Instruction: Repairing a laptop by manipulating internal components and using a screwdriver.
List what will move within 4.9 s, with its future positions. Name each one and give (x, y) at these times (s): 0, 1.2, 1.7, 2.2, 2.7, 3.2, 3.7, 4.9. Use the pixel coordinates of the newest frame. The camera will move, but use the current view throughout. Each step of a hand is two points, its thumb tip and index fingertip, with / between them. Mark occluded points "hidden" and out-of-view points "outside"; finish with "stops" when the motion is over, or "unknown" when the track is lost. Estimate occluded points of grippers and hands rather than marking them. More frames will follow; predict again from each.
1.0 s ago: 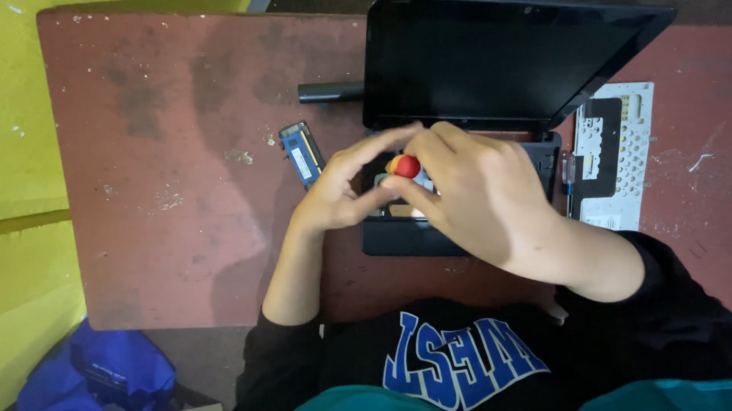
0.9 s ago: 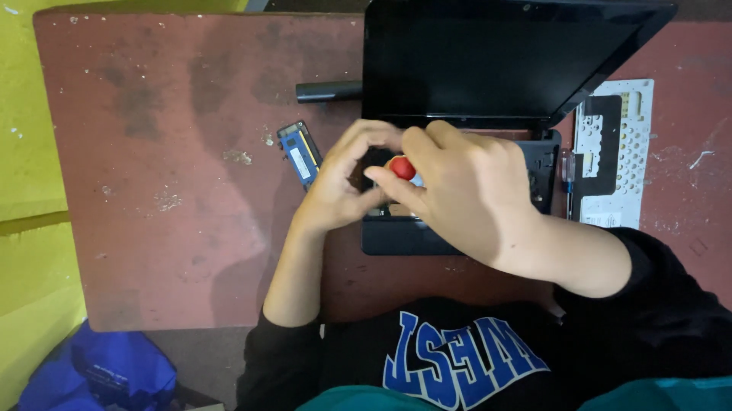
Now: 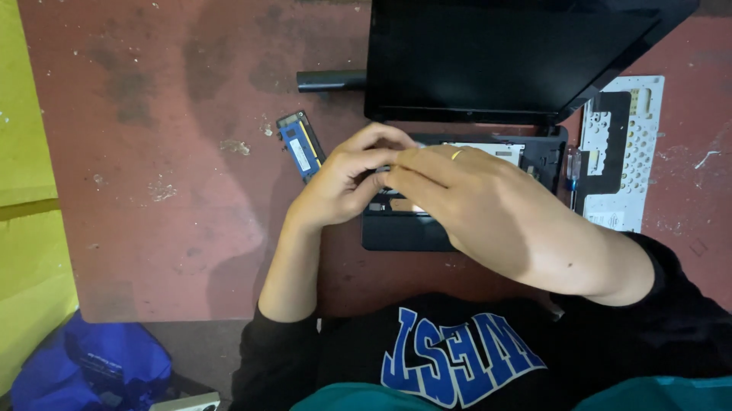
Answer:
orange screwdriver with red cap: hidden (398, 167) (409, 165) (420, 164) (424, 205) (421, 210) (418, 212) hidden
left hand: (397, 173)/(421, 159) (395, 166)/(414, 138) (395, 162)/(410, 155) (367, 176)/(353, 146) (362, 199)/(362, 175) (358, 197)/(361, 177) (360, 196)/(361, 176) (366, 207)/(360, 194)
right hand: (417, 189)/(404, 193) (401, 167)/(401, 151) (437, 189)/(387, 184) (408, 175)/(427, 153) (434, 199)/(445, 199) (432, 208)/(440, 207) (430, 211)/(442, 213) (401, 213)/(365, 226)

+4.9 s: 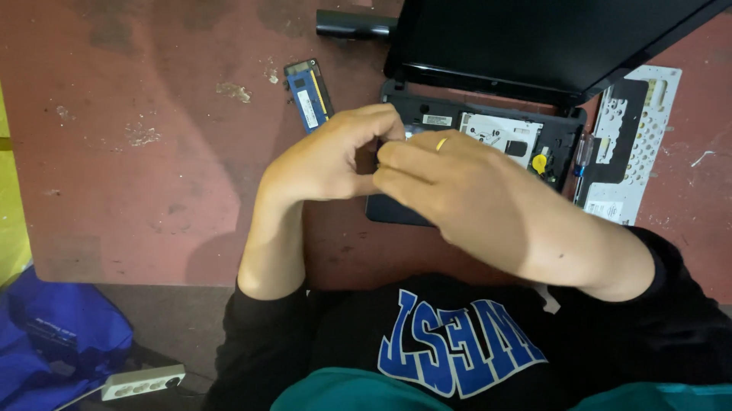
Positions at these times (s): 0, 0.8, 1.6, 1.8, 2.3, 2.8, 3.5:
orange screwdriver with red cap: hidden (407, 179) (407, 170) (417, 176) (392, 185) (389, 178) (385, 169)
left hand: (386, 172)/(383, 156) (391, 166)/(426, 167) (412, 188)/(415, 160) (414, 176)/(412, 177) (389, 167)/(404, 186) (385, 174)/(388, 173) (373, 153)/(364, 166)
right hand: (432, 179)/(392, 189) (402, 191)/(446, 184) (391, 172)/(451, 176) (383, 169)/(449, 184) (382, 205)/(407, 173) (356, 167)/(419, 174) (437, 207)/(389, 205)

